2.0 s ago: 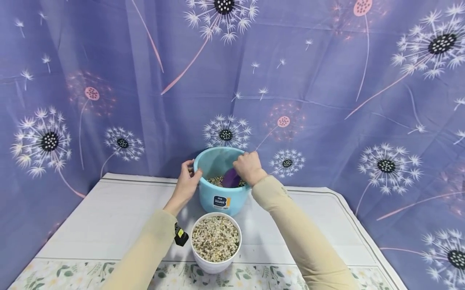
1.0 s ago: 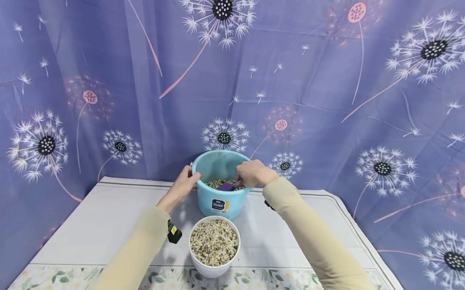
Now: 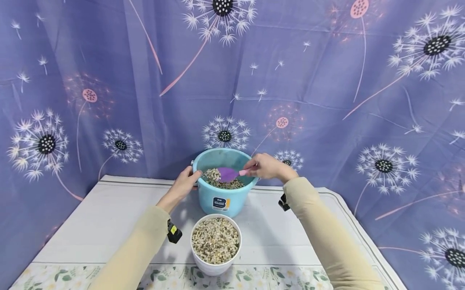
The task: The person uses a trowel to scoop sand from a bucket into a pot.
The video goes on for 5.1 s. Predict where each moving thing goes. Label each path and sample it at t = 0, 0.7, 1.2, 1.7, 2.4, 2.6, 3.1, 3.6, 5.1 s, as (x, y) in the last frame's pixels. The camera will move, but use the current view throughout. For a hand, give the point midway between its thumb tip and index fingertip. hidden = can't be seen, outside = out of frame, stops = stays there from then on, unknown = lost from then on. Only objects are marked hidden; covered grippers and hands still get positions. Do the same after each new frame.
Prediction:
purple trowel with pink handle: (230, 174) (239, 171) (245, 174) (244, 194) (242, 217) (240, 217) (237, 219) (237, 216) (231, 209)
left hand: (203, 173) (203, 173) (194, 180) (197, 210) (206, 233) stops
right hand: (246, 175) (255, 175) (263, 179) (266, 199) (263, 221) (260, 220) (258, 221) (259, 218) (253, 210)

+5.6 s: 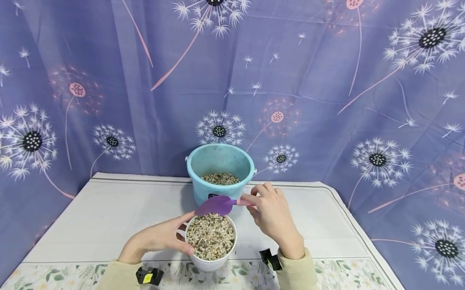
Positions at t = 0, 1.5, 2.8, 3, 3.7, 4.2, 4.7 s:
purple trowel with pink handle: (224, 205) (235, 176) (232, 162) (230, 163) (221, 171) (221, 178) (221, 178)
left hand: (200, 230) (199, 224) (194, 167) stops
right hand: (245, 205) (261, 186) (248, 162) (245, 161) (234, 166) (233, 179) (237, 178)

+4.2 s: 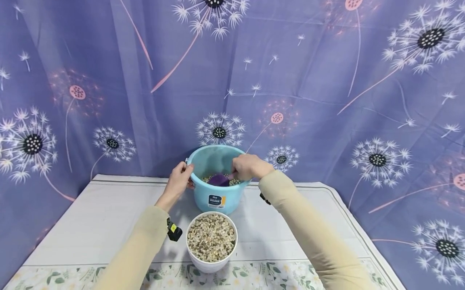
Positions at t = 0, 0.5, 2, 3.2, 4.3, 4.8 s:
purple trowel with pink handle: (222, 180) (222, 179) (237, 167) (236, 168) (237, 220) (235, 221)
left hand: (193, 170) (193, 169) (193, 169) (189, 181) (201, 231) (202, 232)
right hand: (234, 180) (237, 179) (254, 170) (257, 172) (262, 221) (258, 222)

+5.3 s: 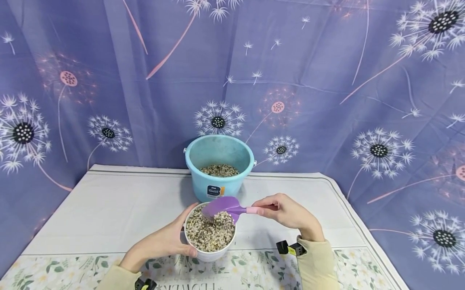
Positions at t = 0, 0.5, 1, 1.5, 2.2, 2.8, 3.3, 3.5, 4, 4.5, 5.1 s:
purple trowel with pink handle: (232, 209) (230, 208) (231, 201) (235, 182) (232, 159) (227, 155) (229, 157) (226, 158) (224, 167) (221, 171) (222, 159)
left hand: (201, 223) (201, 224) (200, 223) (200, 223) (192, 187) (187, 157) (193, 158) stops
right hand: (256, 211) (257, 208) (260, 202) (262, 195) (251, 168) (242, 155) (243, 151) (239, 152) (235, 161) (235, 169) (241, 159)

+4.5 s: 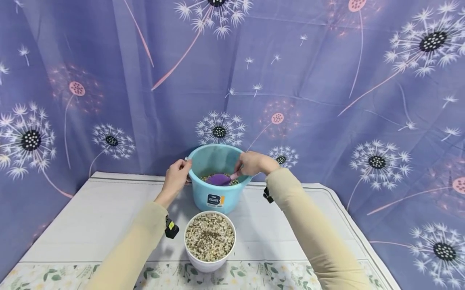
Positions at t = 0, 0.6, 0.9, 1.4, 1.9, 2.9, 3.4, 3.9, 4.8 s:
purple trowel with pink handle: (222, 179) (223, 168) (229, 168) (233, 170) (238, 187) (227, 225) (226, 226) (226, 228) (227, 230)
left hand: (193, 166) (192, 166) (194, 165) (191, 165) (190, 200) (200, 229) stops
right hand: (235, 177) (242, 167) (247, 169) (253, 171) (262, 188) (248, 226) (248, 227) (252, 224) (255, 220)

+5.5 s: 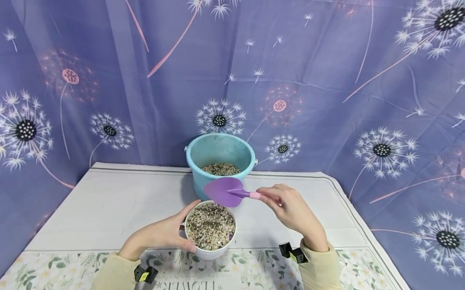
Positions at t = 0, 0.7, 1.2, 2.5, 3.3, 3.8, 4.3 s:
purple trowel with pink handle: (232, 193) (235, 173) (232, 156) (226, 157) (229, 166) (229, 170) (226, 171)
left hand: (201, 220) (197, 213) (194, 177) (192, 156) stops
right hand: (261, 197) (260, 182) (253, 164) (242, 154) (239, 154) (241, 167) (239, 162)

